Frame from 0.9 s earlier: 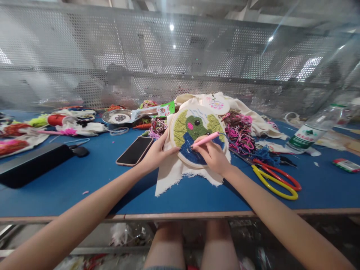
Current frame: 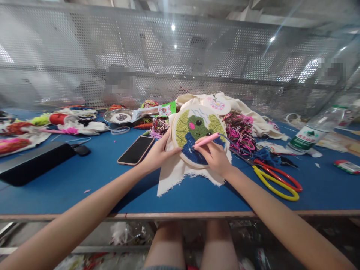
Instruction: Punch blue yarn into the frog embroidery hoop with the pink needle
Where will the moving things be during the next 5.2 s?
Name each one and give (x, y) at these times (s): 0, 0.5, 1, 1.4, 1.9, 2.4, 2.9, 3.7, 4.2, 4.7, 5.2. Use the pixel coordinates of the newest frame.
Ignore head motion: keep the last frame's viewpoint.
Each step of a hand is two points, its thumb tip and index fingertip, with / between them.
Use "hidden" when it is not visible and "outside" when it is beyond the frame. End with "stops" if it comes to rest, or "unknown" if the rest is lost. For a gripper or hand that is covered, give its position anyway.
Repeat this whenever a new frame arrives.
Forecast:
frog embroidery hoop with fabric: (200, 137) (200, 137) (195, 139) (195, 140) (194, 138) (195, 137) (195, 137) (194, 137) (194, 136) (193, 136) (191, 143)
pink punch needle: (207, 140) (207, 141) (200, 142) (208, 146) (211, 146) (198, 152) (209, 147) (200, 151) (211, 144) (203, 149) (200, 150)
left hand: (183, 148)/(178, 122) (183, 149)/(179, 124) (184, 154)/(178, 133) (186, 161)/(180, 141) (187, 162)/(180, 142) (187, 162)/(180, 141) (185, 158)/(179, 137) (186, 159)/(179, 138) (185, 157)/(178, 135) (184, 157)/(177, 135) (169, 143)/(165, 146)
right hand: (197, 148)/(195, 146) (197, 147)/(194, 147) (191, 150)/(190, 147) (193, 150)/(197, 154) (195, 151)/(200, 157) (187, 158)/(191, 160) (196, 151)/(197, 154) (190, 156)/(194, 158) (198, 148)/(199, 152) (192, 153)/(195, 156) (190, 155)/(193, 157)

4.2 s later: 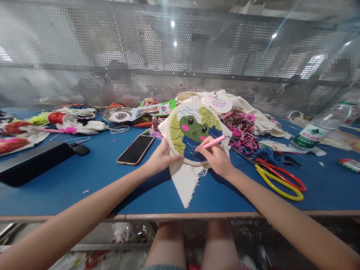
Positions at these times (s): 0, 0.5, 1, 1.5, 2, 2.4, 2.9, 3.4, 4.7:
frog embroidery hoop with fabric: (195, 134) (195, 135) (192, 142) stops
pink punch needle: (213, 143) (205, 148) (201, 149) stops
smartphone in pink case: (136, 149) (136, 149) (136, 149) (136, 149) (136, 149) (136, 149) (135, 151) (142, 130) hidden
left hand: (185, 156)/(178, 134) (185, 156)/(178, 134) (170, 142)/(166, 145) (153, 146)/(139, 131) (142, 132)/(129, 129) (141, 135)/(129, 129) (150, 149)/(137, 129) (153, 137)/(141, 110) unknown
right hand: (199, 147)/(200, 151) (194, 152)/(196, 156) (191, 154)/(194, 157) stops

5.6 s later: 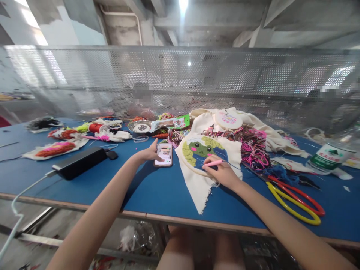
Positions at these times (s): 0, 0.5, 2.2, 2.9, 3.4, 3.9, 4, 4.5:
smartphone in pink case: (164, 154) (164, 155) hidden (157, 157) (154, 158) (160, 161) (168, 164) (171, 165)
left hand: (166, 163)/(157, 138) (165, 152)/(155, 138) unknown

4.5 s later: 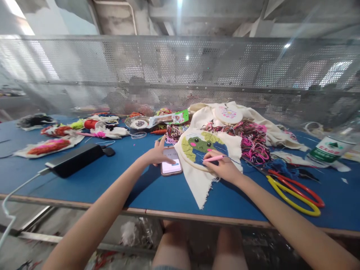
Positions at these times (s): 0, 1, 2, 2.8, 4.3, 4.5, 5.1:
smartphone in pink case: (170, 161) (171, 161) (171, 161) (171, 161) (157, 155) stops
left hand: (175, 162)/(165, 135) (170, 148)/(161, 134) (177, 153)/(165, 137) (186, 168)/(173, 139) (162, 146)/(151, 128) (161, 143)/(150, 131) (169, 155)/(163, 135)

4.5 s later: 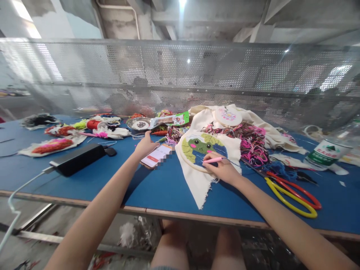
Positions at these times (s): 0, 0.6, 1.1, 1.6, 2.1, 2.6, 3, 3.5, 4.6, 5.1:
frog embroidery hoop with fabric: (201, 153) (201, 153) (204, 149) (209, 142) (205, 143) (205, 143) (206, 143) (207, 141) (207, 152) (210, 148)
pink punch needle: (213, 160) (212, 160) (214, 153) (214, 166) (220, 154) (222, 152) (219, 159) (225, 153) (218, 160) (219, 157)
left hand: (161, 144)/(151, 132) (169, 155)/(164, 136) (191, 151)/(190, 151) (197, 163)/(188, 146) (196, 163)/(187, 145) (196, 163)/(188, 145) (197, 163)/(187, 142) (196, 163)/(188, 144) (193, 155)/(194, 151) (197, 166)/(193, 147)
right hand: (205, 163)/(205, 165) (204, 163)/(205, 164) (204, 159)/(205, 161) (205, 166)/(204, 167) (210, 159)/(207, 161) (211, 160)/(210, 161) (205, 164)/(209, 166) (212, 158)/(211, 162) (205, 164)/(205, 165) (210, 163)/(208, 165)

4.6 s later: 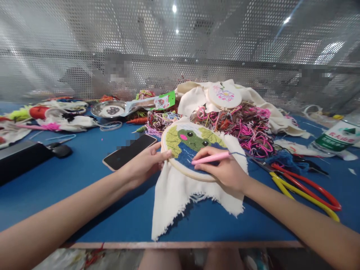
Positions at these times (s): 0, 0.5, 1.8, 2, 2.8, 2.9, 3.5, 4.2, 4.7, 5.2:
frog embroidery hoop with fabric: (196, 150) (200, 144) (201, 143) (198, 143) (205, 150) (208, 150) stops
pink punch needle: (211, 158) (213, 156) (221, 172) (214, 184) (205, 149) (208, 147) (222, 148) (211, 163) (222, 151) (223, 151)
left hand: (176, 154)/(179, 146) (183, 170)/(178, 140) (183, 170)/(179, 143) (184, 171)/(178, 144) (183, 165)/(182, 141) (185, 166)/(185, 139) (186, 169)/(185, 135) stops
right hand: (194, 165)/(194, 166) (201, 165)/(197, 167) (204, 174)/(199, 173) (199, 176)/(193, 175) (196, 160)/(194, 160) (199, 160)/(197, 160) (207, 160)/(203, 159) (200, 170)/(195, 170) (206, 163)/(202, 164) (206, 162)/(202, 163)

